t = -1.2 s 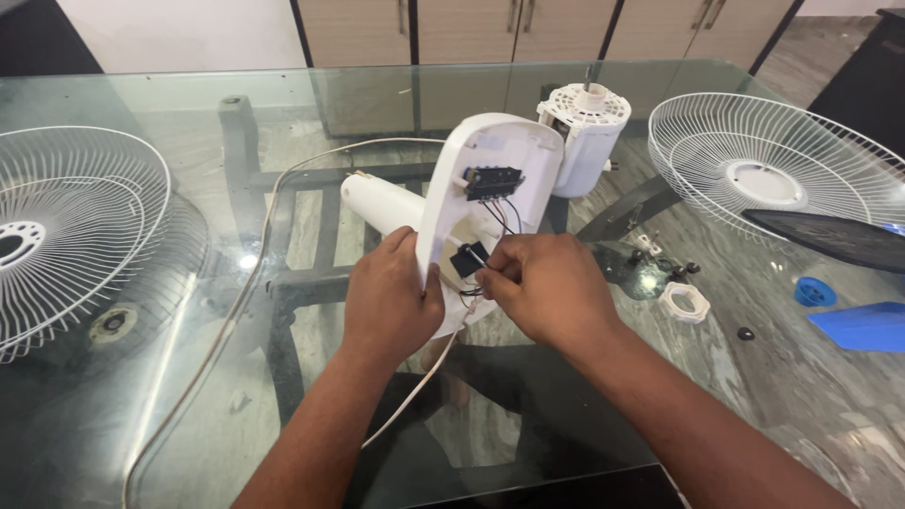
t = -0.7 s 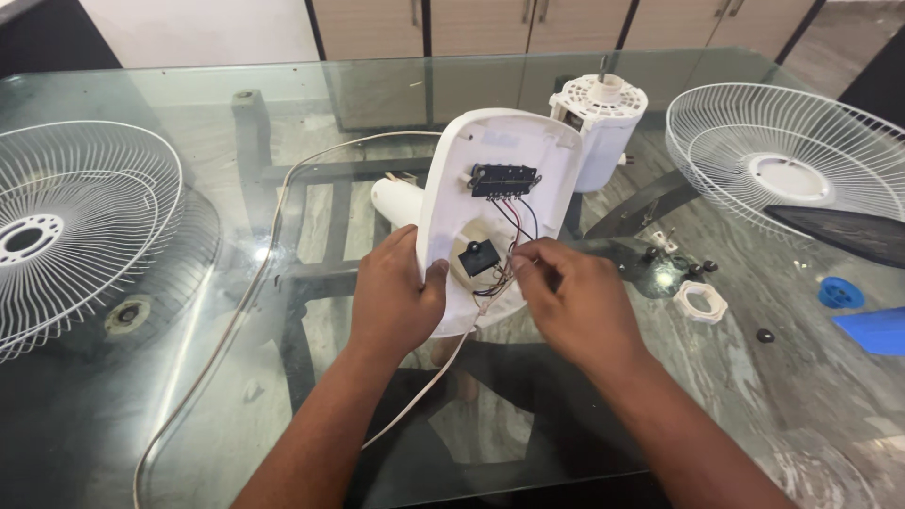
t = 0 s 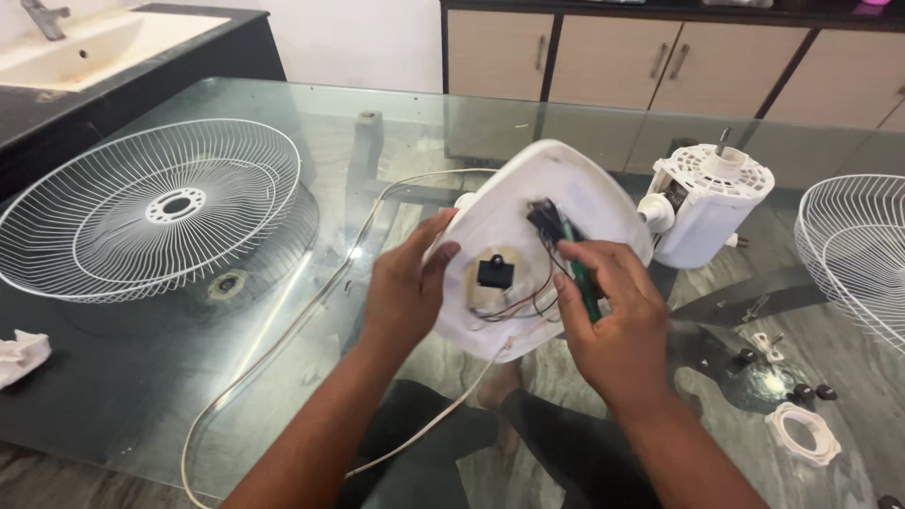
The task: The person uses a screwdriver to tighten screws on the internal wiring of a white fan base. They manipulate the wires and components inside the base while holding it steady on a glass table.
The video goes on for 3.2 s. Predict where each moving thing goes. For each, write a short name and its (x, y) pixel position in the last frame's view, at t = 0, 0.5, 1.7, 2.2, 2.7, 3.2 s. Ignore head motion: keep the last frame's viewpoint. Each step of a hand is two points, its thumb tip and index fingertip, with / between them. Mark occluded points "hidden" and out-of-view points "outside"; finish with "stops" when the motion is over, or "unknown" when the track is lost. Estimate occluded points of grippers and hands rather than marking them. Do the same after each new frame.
white fan base: (530, 254) (522, 288) (536, 277) (529, 277) (527, 270) (523, 272)
green-handled screwdriver: (580, 271) (584, 271) (587, 313) (582, 312) stops
left hand: (454, 242)/(453, 203) (493, 251)/(462, 182) (515, 320)/(516, 297) (519, 308)/(495, 263) (531, 294)/(516, 251) (527, 295)/(518, 258)
right hand: (559, 275)/(564, 246) (570, 276)/(577, 266) (562, 302)/(573, 294) (559, 306)/(565, 289) (560, 316)/(557, 296) (558, 290)/(569, 310)

